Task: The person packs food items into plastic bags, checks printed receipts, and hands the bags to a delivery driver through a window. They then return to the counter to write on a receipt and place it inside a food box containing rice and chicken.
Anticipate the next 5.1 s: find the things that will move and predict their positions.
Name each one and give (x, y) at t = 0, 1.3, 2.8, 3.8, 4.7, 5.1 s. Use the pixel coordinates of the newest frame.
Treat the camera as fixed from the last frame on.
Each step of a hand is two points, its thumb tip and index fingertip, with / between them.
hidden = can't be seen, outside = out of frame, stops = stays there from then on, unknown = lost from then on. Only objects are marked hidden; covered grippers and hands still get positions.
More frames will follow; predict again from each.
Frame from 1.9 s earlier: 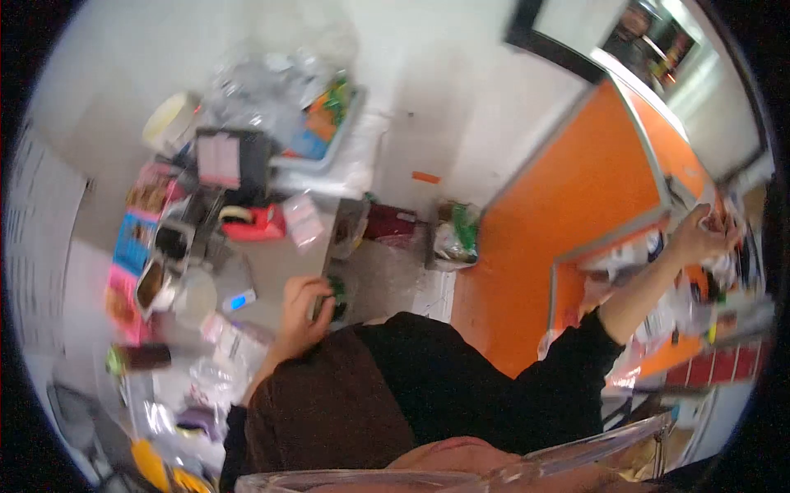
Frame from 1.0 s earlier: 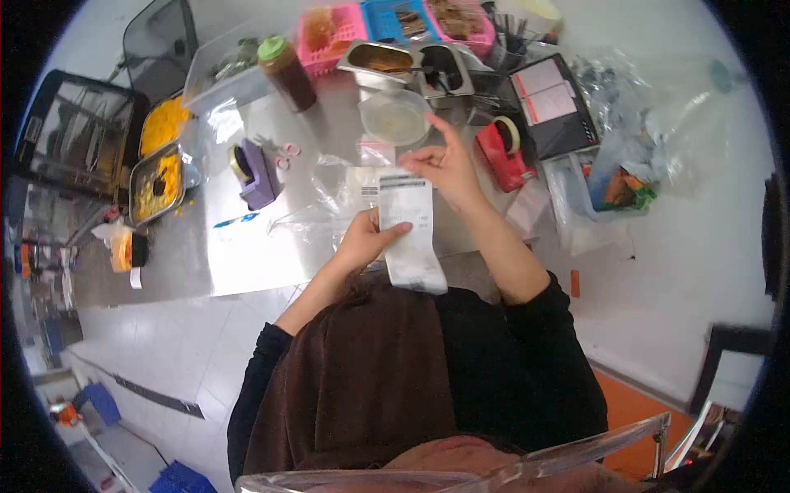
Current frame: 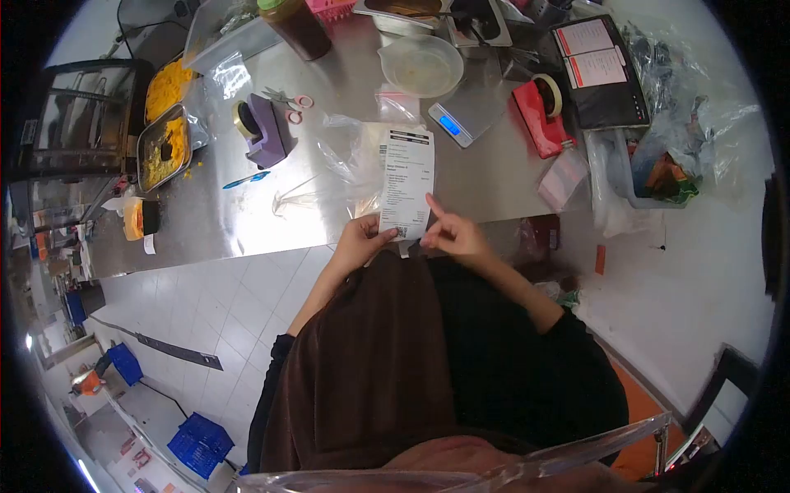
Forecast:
long printed receipt: (406, 184) (412, 175) (662, 492) hidden hidden hidden
clear plastic bag with packed food: (358, 166) (367, 167) outside hidden hidden hidden
left hand: (396, 233)/(396, 223) (377, 212)/(379, 196) (508, 352)/(532, 337) (189, 307)/(189, 300) (134, 246)/(135, 243) (130, 234)/(134, 232)
right hand: (425, 236)/(426, 205) (407, 229)/(418, 211) (674, 461)/(657, 472) (180, 252)/(186, 245) (150, 224)/(157, 206) (166, 217)/(170, 206)

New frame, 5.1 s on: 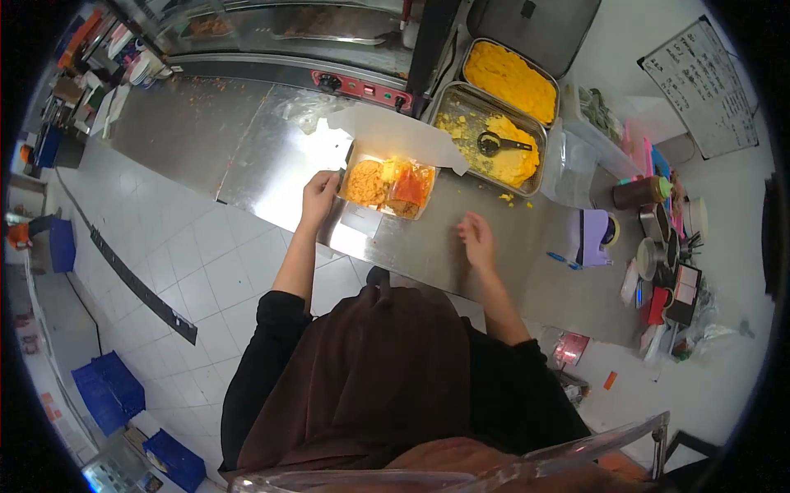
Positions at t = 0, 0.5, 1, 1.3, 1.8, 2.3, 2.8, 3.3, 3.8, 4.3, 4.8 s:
blue pen: (563, 260) (563, 260) (563, 260) (558, 258) (490, 248) (429, 251) (418, 251) (380, 242) (390, 246) (395, 245) (377, 247)
left hand: (338, 174)/(340, 175) (336, 186)/(329, 187) (360, 238)/(356, 215) (351, 233)/(352, 220) (355, 227)/(339, 212) (352, 225)/(342, 214) (361, 246)/(344, 230) (362, 248)/(342, 236) (362, 249)/(349, 234) (361, 252)/(356, 239) (360, 254)/(355, 245)
right hand: (462, 222)/(466, 211) (418, 198)/(417, 187) (457, 208)/(461, 196) (555, 267)/(561, 252) (493, 258)/(496, 246) (436, 259)/(431, 233) (400, 249)/(393, 248) (368, 236)/(366, 238) (378, 240)/(376, 241) (384, 237)/(383, 237) (367, 243)/(366, 240)

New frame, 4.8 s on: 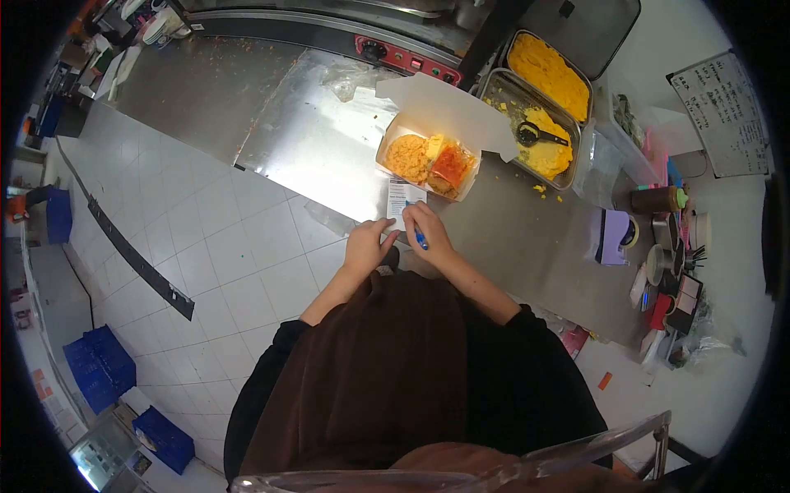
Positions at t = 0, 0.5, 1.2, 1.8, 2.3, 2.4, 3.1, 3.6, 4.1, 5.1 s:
red sauce packet: (451, 164) (445, 161) (498, 172) (459, 163) (450, 168) stops
blue pen: (416, 227) (456, 185) (536, 188) (501, 183) (423, 236) (415, 230) stops
left hand: (396, 232)/(391, 223) (397, 232)/(389, 219) (398, 231)/(389, 220) (393, 221)/(387, 200) stops
right hand: (408, 221)/(407, 218) (439, 191)/(445, 184) (514, 176)/(527, 173) (482, 178)/(488, 170) (414, 235)/(417, 225) (409, 231)/(412, 221) (409, 231)/(411, 222) (412, 232)/(414, 223) stops

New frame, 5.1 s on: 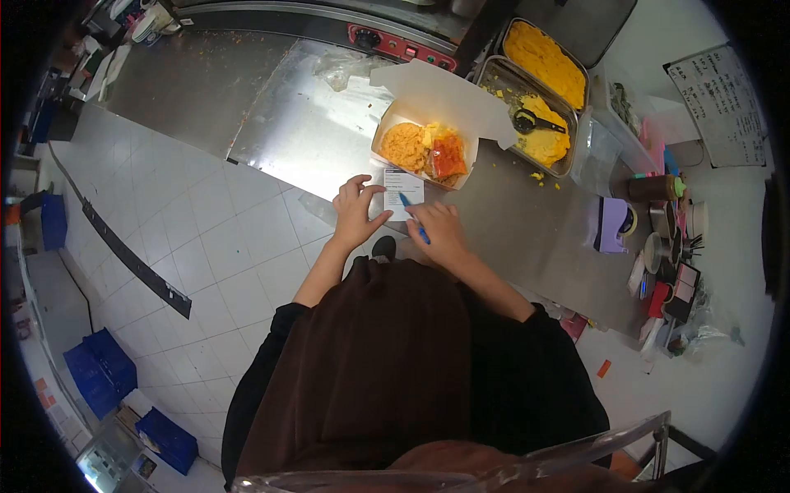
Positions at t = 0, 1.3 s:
left hand: (388, 214)/(383, 189) (378, 154)/(370, 147)
right hand: (414, 225)/(411, 211) (478, 155)/(479, 156)

